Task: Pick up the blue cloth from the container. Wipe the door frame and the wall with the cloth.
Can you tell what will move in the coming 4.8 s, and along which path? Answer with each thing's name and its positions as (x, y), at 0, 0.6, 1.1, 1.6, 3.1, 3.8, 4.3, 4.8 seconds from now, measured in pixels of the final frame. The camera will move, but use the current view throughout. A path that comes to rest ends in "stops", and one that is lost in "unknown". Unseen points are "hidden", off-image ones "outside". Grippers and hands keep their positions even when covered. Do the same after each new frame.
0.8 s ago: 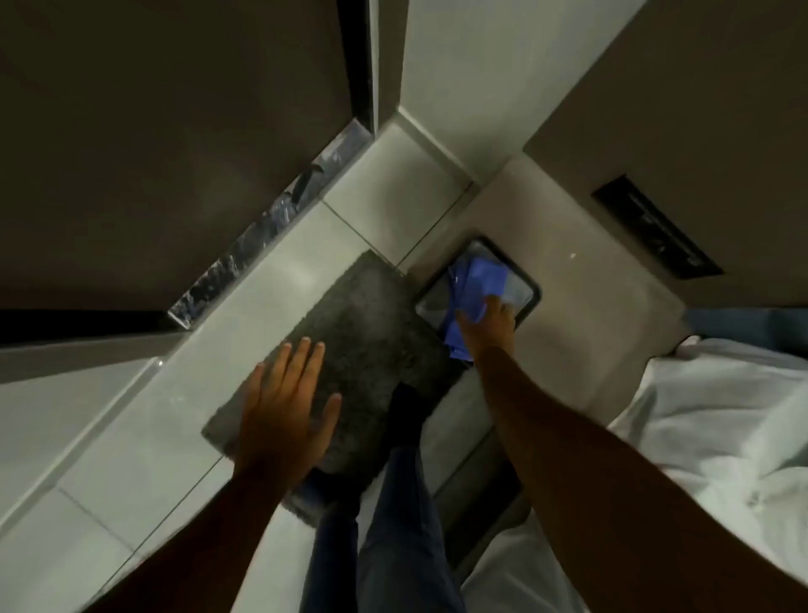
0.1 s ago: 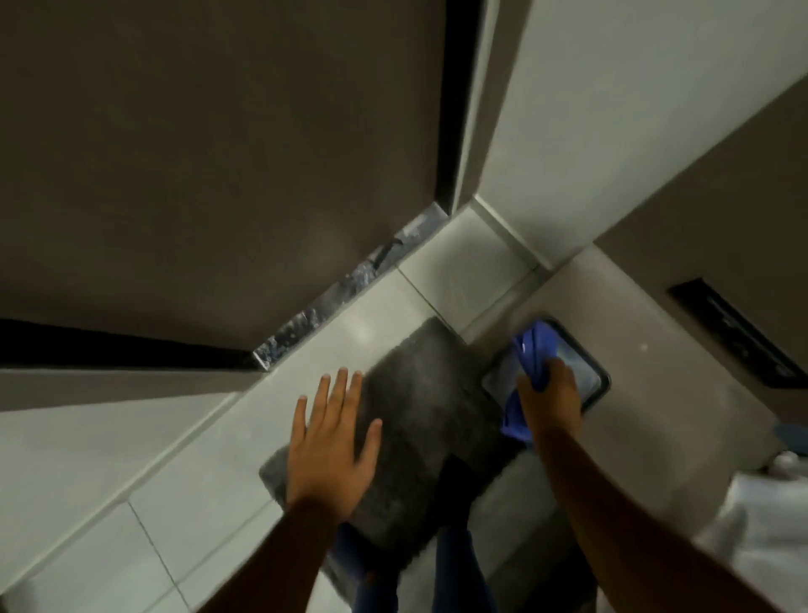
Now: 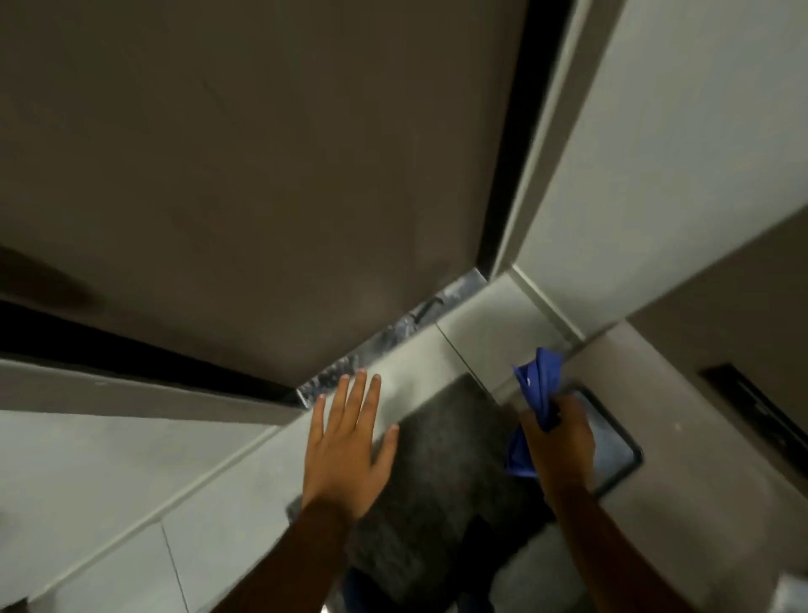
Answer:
blue cloth: (537, 407) hidden hidden hidden hidden hidden hidden (85, 345)

